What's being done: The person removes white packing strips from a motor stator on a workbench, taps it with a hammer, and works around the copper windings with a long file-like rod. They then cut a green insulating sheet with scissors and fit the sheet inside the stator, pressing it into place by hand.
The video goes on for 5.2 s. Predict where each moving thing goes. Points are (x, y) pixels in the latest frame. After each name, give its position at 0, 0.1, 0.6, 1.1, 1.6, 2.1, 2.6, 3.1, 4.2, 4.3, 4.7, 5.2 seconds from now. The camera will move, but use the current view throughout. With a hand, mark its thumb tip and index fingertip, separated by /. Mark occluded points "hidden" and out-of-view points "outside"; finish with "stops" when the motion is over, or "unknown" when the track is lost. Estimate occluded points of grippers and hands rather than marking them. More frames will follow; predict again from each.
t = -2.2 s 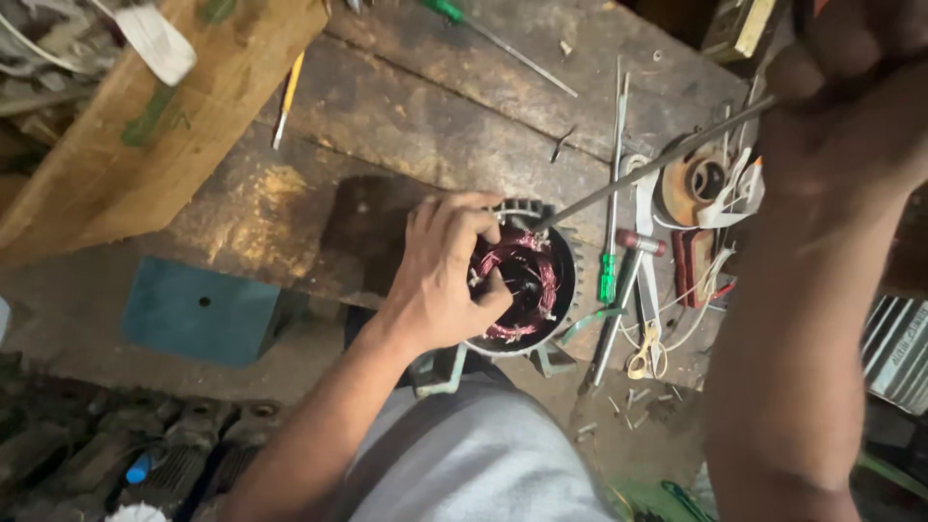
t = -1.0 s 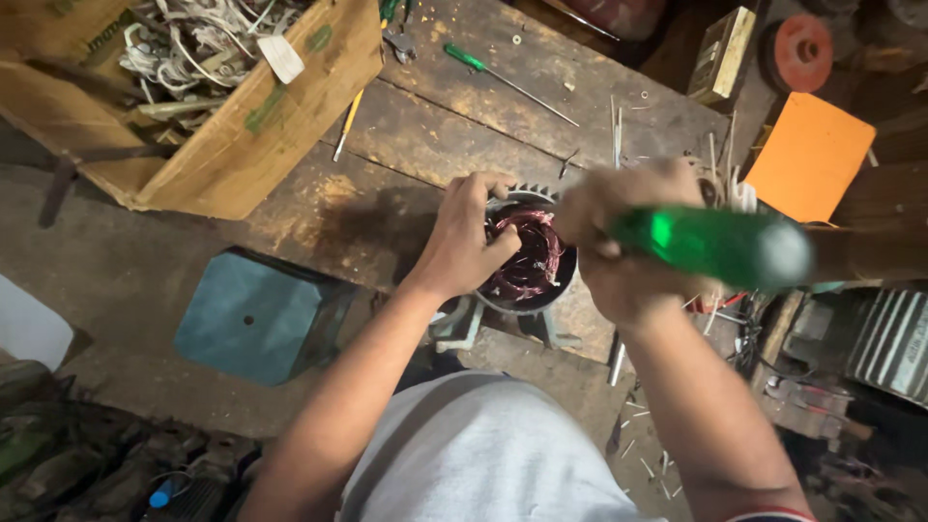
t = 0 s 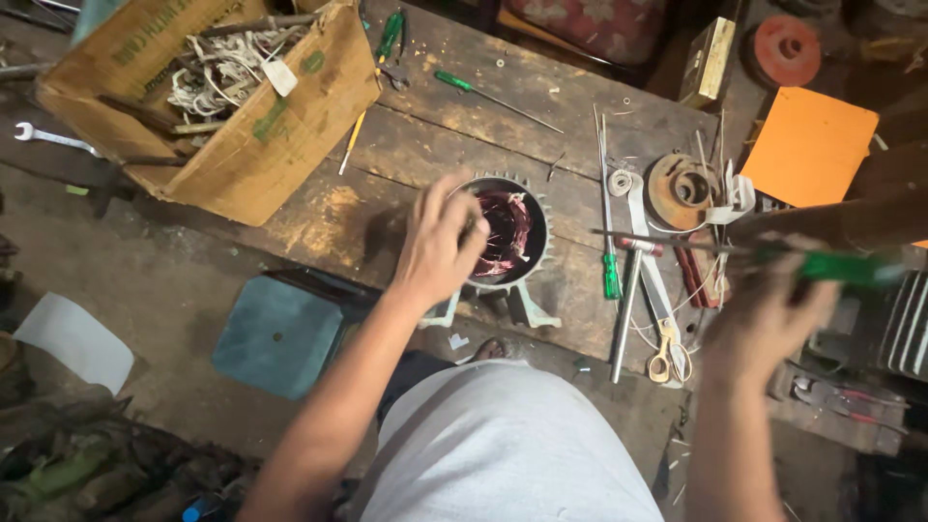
long green-handled screwdriver: (732, 251) (651, 264) (561, 289) (565, 232) stops
left hand: (486, 222)/(477, 192) (502, 243)/(493, 222) (499, 180)/(492, 194) (254, 151)/(314, 209) (354, 248)/(382, 272) (463, 255)/(464, 226) (531, 274)/(502, 243) (460, 241)/(518, 244) (534, 73)/(531, 89) (481, 74)/(476, 83) (490, 242)/(490, 177) (466, 184)/(465, 186)
right hand: (787, 262)/(791, 255) (709, 284)/(717, 274) (586, 343)/(567, 313) (579, 276)/(579, 250) (468, 245)/(494, 238) (857, 492)/(793, 463) (562, 393)/(547, 409) (499, 323)/(519, 282) (595, 304)/(589, 299) (827, 439)/(772, 415) (567, 335)/(584, 308) (531, 298)/(559, 265)

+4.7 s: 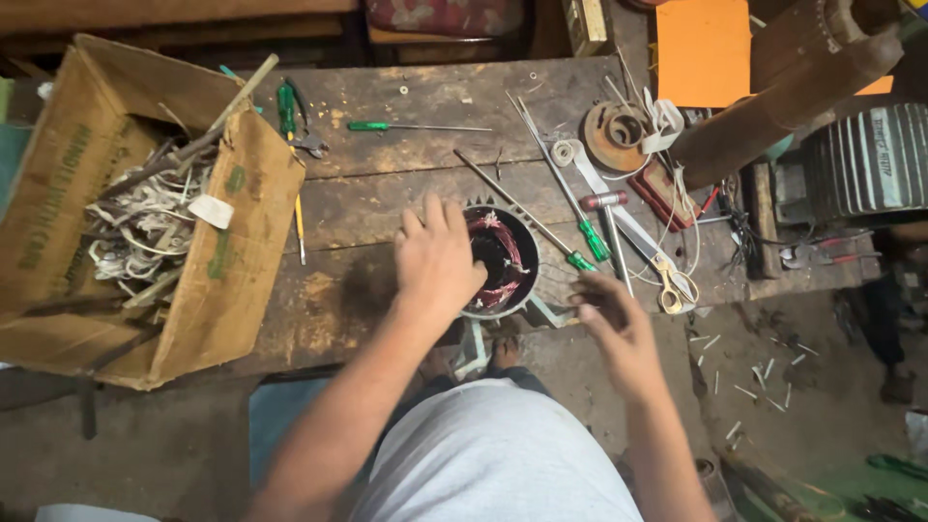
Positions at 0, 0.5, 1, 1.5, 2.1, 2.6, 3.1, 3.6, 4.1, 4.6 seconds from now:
left hand: (476, 264)/(449, 206) (435, 226)/(432, 227) (469, 339)/(495, 320) (499, 299)/(508, 240) (541, 325)/(515, 234) (435, 382)/(422, 337) (412, 363)/(404, 306) (459, 267)/(506, 224) (328, 203)/(318, 167) (481, 220)/(461, 218)
right hand: (582, 315)/(584, 283) (541, 301)/(550, 259) (560, 278)/(570, 248) (541, 284)/(546, 260) (532, 305)/(530, 259) (565, 233)/(565, 237) (781, 190)/(690, 202) (468, 365)/(475, 278) (813, 445)/(782, 384) (489, 252)/(490, 175)

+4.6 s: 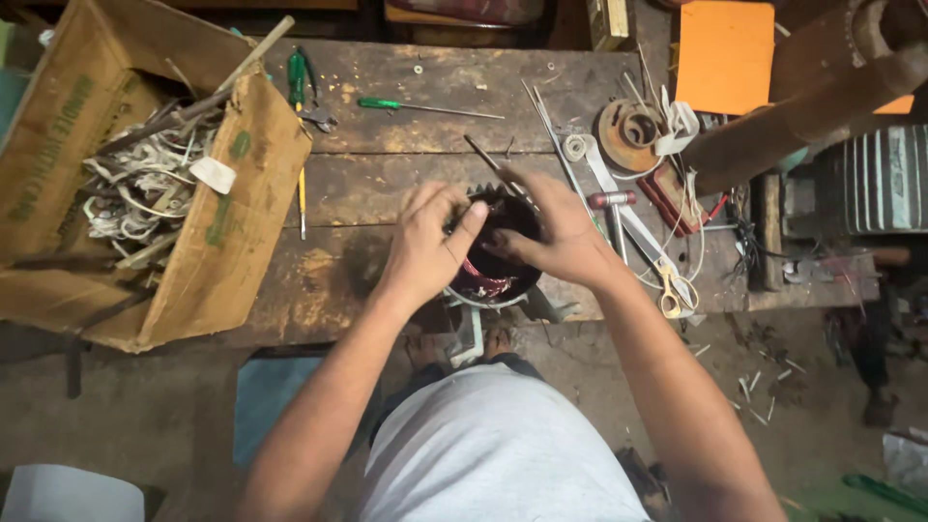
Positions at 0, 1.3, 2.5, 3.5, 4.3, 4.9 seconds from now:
long curled green insulating strip: hidden hidden hidden (828, 153) (814, 156) (866, 220)
left hand: (491, 207)/(470, 204) (457, 263)/(448, 253) (470, 261)/(458, 246) (452, 250)/(435, 226) (505, 371)/(538, 343) (609, 394)/(647, 369)
right hand: (495, 240)/(503, 162) (534, 281)/(530, 254) (519, 267)/(521, 248) (600, 345)/(596, 301) (810, 116)/(799, 122) (801, 283)/(792, 290)

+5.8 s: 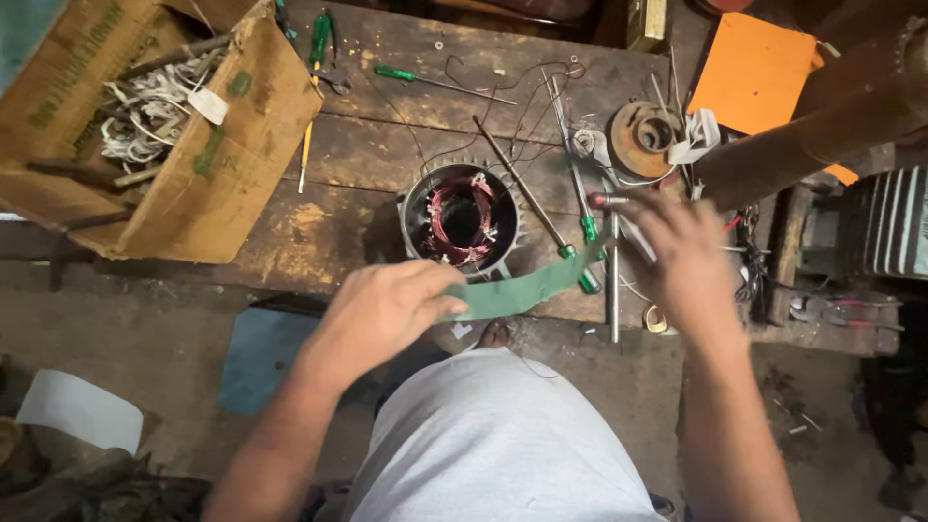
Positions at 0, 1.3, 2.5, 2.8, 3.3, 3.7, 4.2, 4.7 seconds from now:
long curled green insulating strip: (529, 290) (583, 249) (700, 304) (724, 321) (719, 299) (742, 243) (764, 182) (783, 212)
brass-handled scissors: (648, 294) (648, 294) hidden hidden hidden (662, 289) (650, 321) (636, 286)
left hand: (460, 303)/(456, 284) (519, 306)/(523, 293) (600, 265)/(618, 230) (619, 258)/(621, 245) (654, 247)/(643, 237) (651, 184)/(633, 201) (675, 147)/(675, 167) (707, 179)/(694, 161)
right hand: (611, 244)/(615, 215) (561, 316)/(563, 315) (683, 299)/(684, 286) (691, 287)/(677, 287) (668, 268)/(657, 257) (661, 309)/(677, 301) (639, 365)/(638, 365) (646, 319)/(613, 327)

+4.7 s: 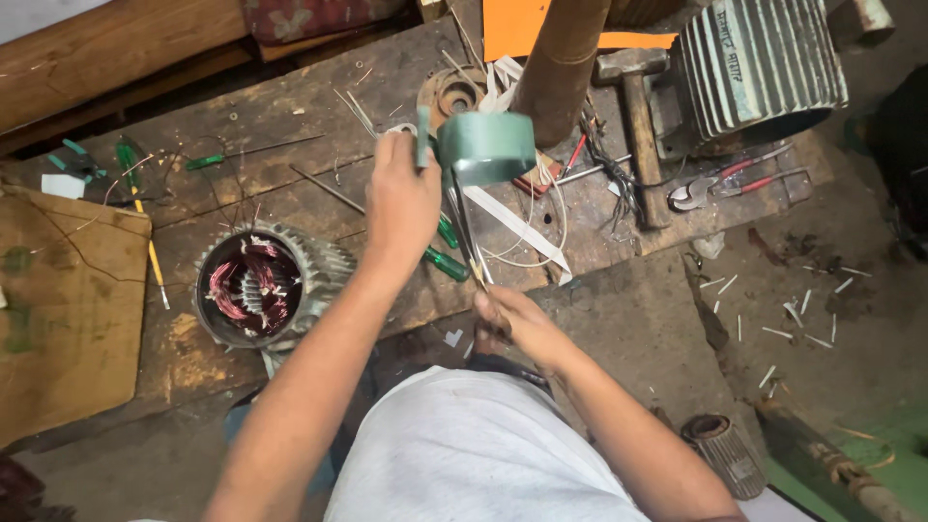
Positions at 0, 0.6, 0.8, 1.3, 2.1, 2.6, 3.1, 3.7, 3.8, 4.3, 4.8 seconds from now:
long curled green insulating strip: (478, 148) (486, 120) (491, 124) (532, 153) (507, 134) (513, 146) (507, 127) (608, 250) stops
short green insulating sheet piece: hidden hidden hidden hidden hidden hidden hidden (436, 236) (422, 245) (341, 342) (342, 340)
brass-handled scissors: (473, 258) (490, 220) (497, 220) (467, 234) (497, 226) (502, 227) (508, 199) (518, 205) (514, 211) (472, 292) (485, 300)
left hand: (434, 138)/(422, 126) (451, 132)/(470, 134) (457, 129)/(471, 135) (460, 119)/(449, 124) (467, 124)/(478, 135) (473, 125)/(483, 141) (481, 106)/(493, 126) (418, 207)/(443, 203) (379, 209)/(411, 201) (375, 292)/(385, 278) (387, 304)/(398, 291)
right hand: (471, 294)/(465, 309) (502, 239)/(474, 275) (504, 239)/(474, 275) (476, 253)/(450, 288) (533, 226)/(477, 270) (540, 228)/(488, 269) (518, 194)/(484, 234) (472, 270)/(478, 266) (466, 278)/(474, 271) (485, 372)/(506, 307) (497, 362)/(532, 321)

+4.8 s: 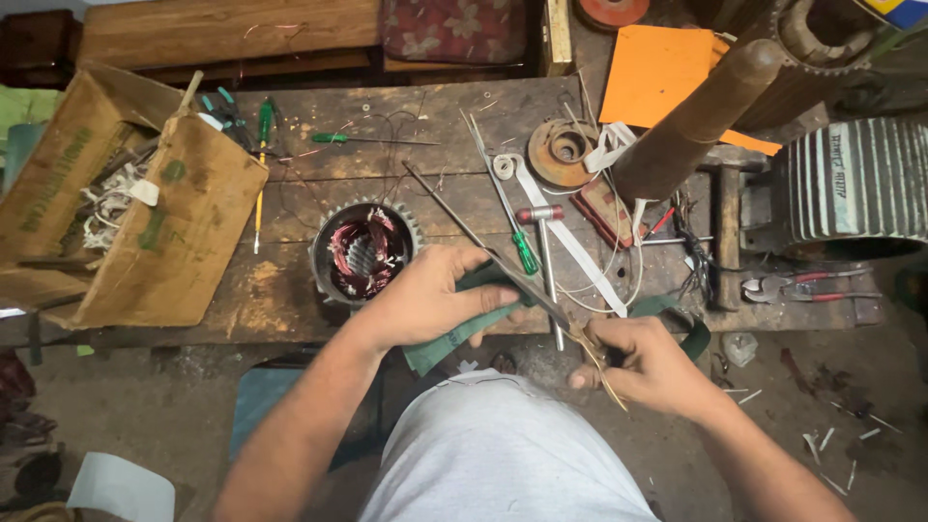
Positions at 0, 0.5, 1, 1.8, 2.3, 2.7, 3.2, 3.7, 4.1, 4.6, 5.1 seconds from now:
short green insulating sheet piece: (461, 319) (487, 341) (501, 339) (556, 247) (552, 248) (544, 251) (537, 301) (523, 267) (531, 251) (505, 160) (521, 175)
brass-handled scissors: (568, 328) (585, 323) (604, 327) (625, 256) (606, 260) (609, 267) (622, 240) (614, 220) (568, 256) (541, 312) (548, 305)
left hand: (513, 299)/(518, 292) (553, 325)/(569, 323) (556, 333)/(546, 330) (558, 234)/(546, 210) (547, 248)/(552, 247) (540, 257)/(540, 265) (516, 318)/(524, 319) (529, 246)/(527, 258) (521, 232)/(519, 250) (498, 153)/(490, 173) (522, 170)/(508, 192)
right hand: (571, 385)/(610, 358) (581, 389)/(611, 345) (586, 360)/(594, 332) (581, 311)/(583, 300) (559, 309)/(561, 297) (562, 311)/(567, 307) (603, 306)/(606, 303) (591, 274)/(588, 261) (538, 315)/(538, 305) (537, 376)/(528, 351) (525, 357)/(539, 361)

